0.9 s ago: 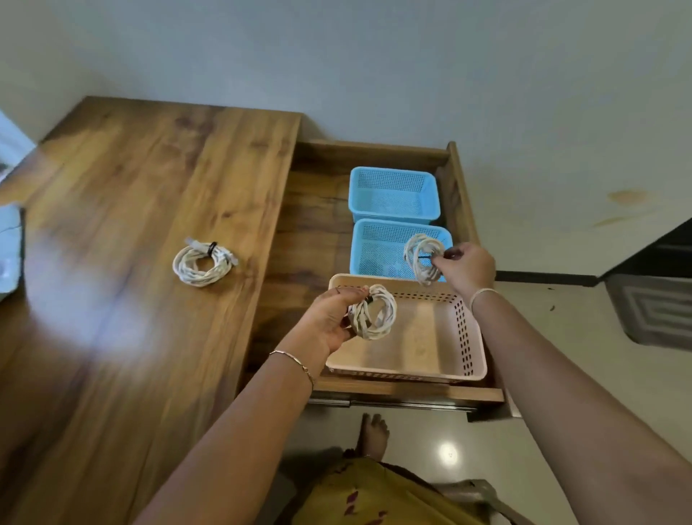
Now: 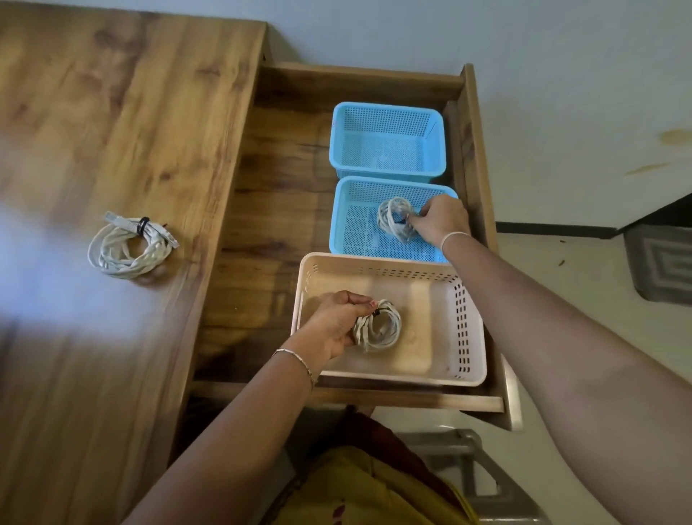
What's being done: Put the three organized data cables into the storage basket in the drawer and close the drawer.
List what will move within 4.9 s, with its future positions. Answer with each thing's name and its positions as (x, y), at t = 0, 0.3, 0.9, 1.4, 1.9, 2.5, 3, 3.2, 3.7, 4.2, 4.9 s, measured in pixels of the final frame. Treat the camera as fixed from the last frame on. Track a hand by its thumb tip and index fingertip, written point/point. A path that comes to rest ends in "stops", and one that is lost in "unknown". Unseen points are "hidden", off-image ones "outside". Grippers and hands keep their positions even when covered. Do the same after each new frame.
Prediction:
coiled white data cable: (377, 326) (378, 334) (373, 341) stops
coiled white data cable: (131, 247) (131, 247) (131, 247) (131, 247) (129, 250) (292, 138) (378, 143) (379, 145) (384, 149) stops
wooden drawer: (348, 238) (348, 238) (348, 238) (348, 238) (348, 238) (348, 238) (348, 238) (348, 238) (348, 238) (354, 243) (298, 256)
left hand: (377, 308)/(372, 303) (380, 311)/(373, 308) (354, 287)/(351, 282) (204, 255)/(213, 250) (92, 296)/(92, 289) (235, 192)/(243, 186) (316, 187)/(320, 184) (322, 188)/(328, 184) (347, 210)/(346, 205) (334, 315)/(336, 292) (256, 345)/(234, 302)
right hand: (405, 215)/(420, 223) (419, 222)/(425, 219) (406, 211)/(402, 215) (224, 176)/(237, 168) (131, 236)/(155, 215) (300, 135)/(315, 147) (392, 140)/(399, 155) (394, 139)/(399, 159) (442, 138)/(442, 134) (494, 289)/(476, 287) (400, 296)/(391, 292)

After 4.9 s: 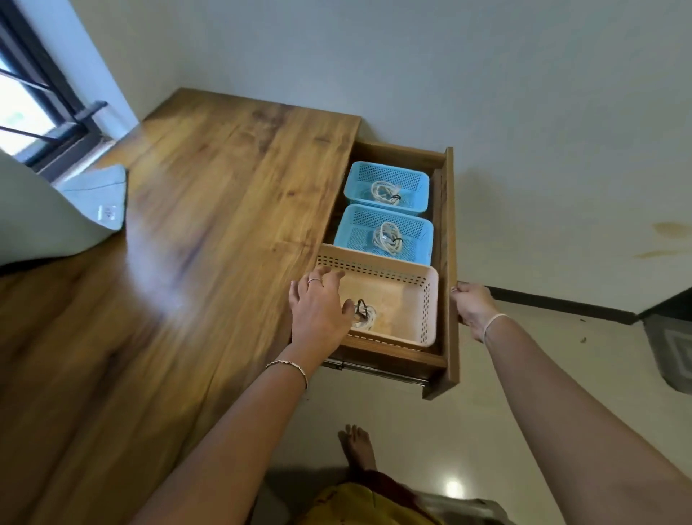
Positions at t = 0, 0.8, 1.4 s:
wooden drawer: (373, 258) (331, 250) hidden
left hand: (352, 296)/(340, 266) (312, 316)/(276, 264) (303, 313)/(279, 263)
right hand: (449, 289)/(441, 290) (298, 260)/(317, 268) (300, 265)/(314, 252)

